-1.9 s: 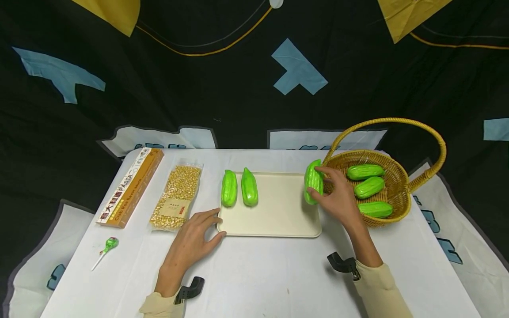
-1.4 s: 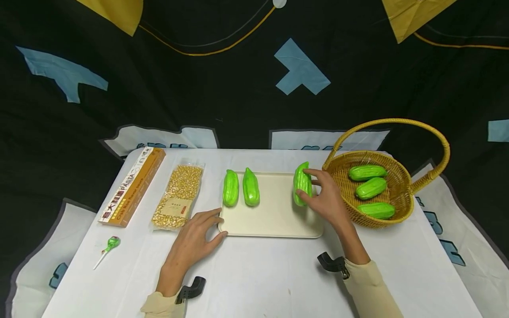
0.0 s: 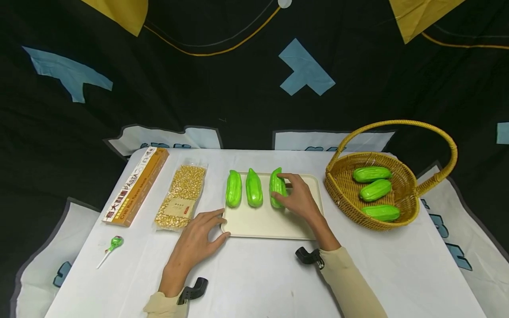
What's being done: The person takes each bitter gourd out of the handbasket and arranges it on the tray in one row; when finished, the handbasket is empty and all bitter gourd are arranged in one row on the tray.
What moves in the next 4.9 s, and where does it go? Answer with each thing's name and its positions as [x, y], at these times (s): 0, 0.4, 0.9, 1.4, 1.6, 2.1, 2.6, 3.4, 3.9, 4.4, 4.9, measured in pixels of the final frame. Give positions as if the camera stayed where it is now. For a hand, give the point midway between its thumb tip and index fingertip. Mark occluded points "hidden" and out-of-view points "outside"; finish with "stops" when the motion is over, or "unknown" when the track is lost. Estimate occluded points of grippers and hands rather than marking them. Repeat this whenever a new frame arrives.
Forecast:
green bitter gourd: [278, 188] [271, 189] [265, 189] stops
right hand: [269, 184] [263, 185] [256, 185] [257, 185] [259, 184] [271, 181] [291, 178] [320, 175] [330, 176] [341, 178] [354, 180]

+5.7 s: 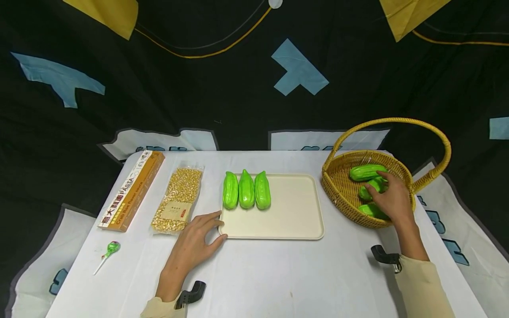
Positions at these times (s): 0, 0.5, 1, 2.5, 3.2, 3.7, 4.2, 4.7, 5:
green bitter gourd: [372, 188] [376, 187] [376, 186] [374, 185] [367, 183] [363, 183] [348, 184] [332, 184] [323, 184]
right hand: [365, 178] [369, 178] [369, 181] [368, 179] [360, 180] [355, 181] [341, 184] [326, 185] [316, 185]

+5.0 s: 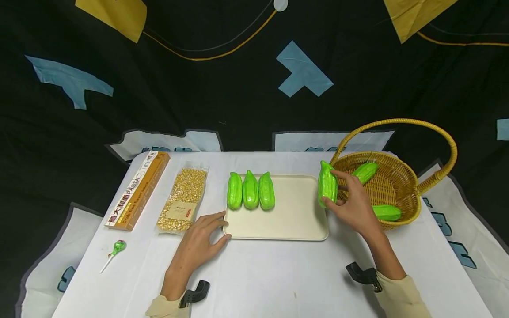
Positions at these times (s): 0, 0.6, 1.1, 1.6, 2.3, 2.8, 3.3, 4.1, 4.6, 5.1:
green bitter gourd: [327, 185] [308, 186] [294, 190] [286, 193] [281, 192] stops
right hand: [320, 186] [301, 186] [288, 189] [279, 191] [273, 189] [273, 190] [281, 186] [307, 175] [321, 172] [335, 169]

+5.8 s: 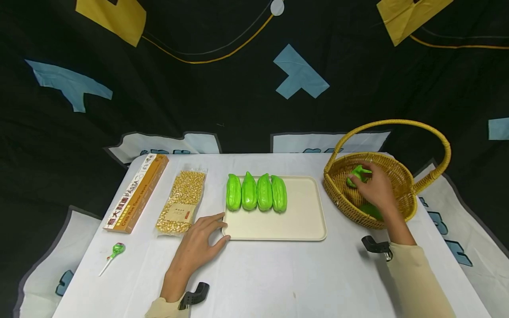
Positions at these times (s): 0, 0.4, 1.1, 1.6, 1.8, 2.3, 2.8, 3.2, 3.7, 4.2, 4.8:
green bitter gourd: [360, 174] [359, 175] [358, 175] [356, 177] [356, 177] [357, 176] [357, 174] [357, 175] [357, 178] [354, 181] [340, 187]
right hand: [347, 168] [350, 166] [353, 166] [349, 169] [349, 169] [348, 169] [350, 168] [350, 170] [351, 173] [348, 178] [334, 185]

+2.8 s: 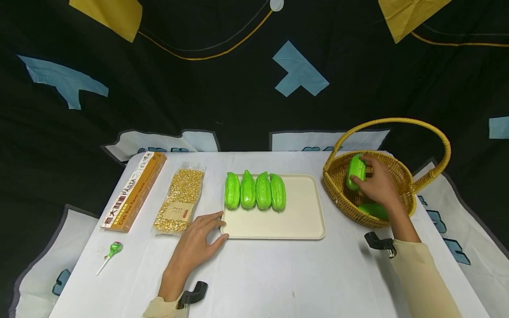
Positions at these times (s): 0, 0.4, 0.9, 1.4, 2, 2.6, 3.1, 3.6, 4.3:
green bitter gourd: [356, 173] [356, 174] [357, 176] [354, 180] [339, 186] [321, 189] [307, 189] [297, 191] [293, 192]
right hand: [349, 166] [350, 169] [351, 172] [347, 177] [333, 184] [315, 187] [301, 186] [291, 187] [288, 189]

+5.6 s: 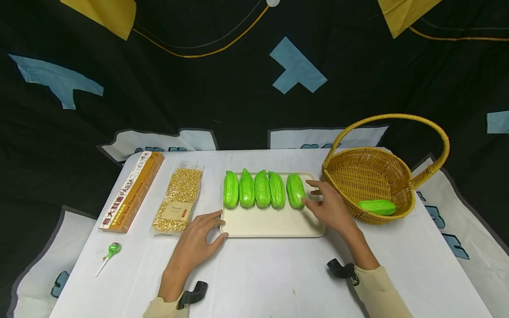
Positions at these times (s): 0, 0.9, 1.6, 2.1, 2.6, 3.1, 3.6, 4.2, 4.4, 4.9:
green bitter gourd: [377, 208] [377, 208] [377, 208] [370, 206] [368, 198] [368, 194] [368, 191] [367, 190] [367, 188] [367, 183]
right hand: [298, 190] [339, 185] [356, 186] [358, 189] [357, 187] [359, 188] [359, 185] [357, 183] [357, 181] [357, 176]

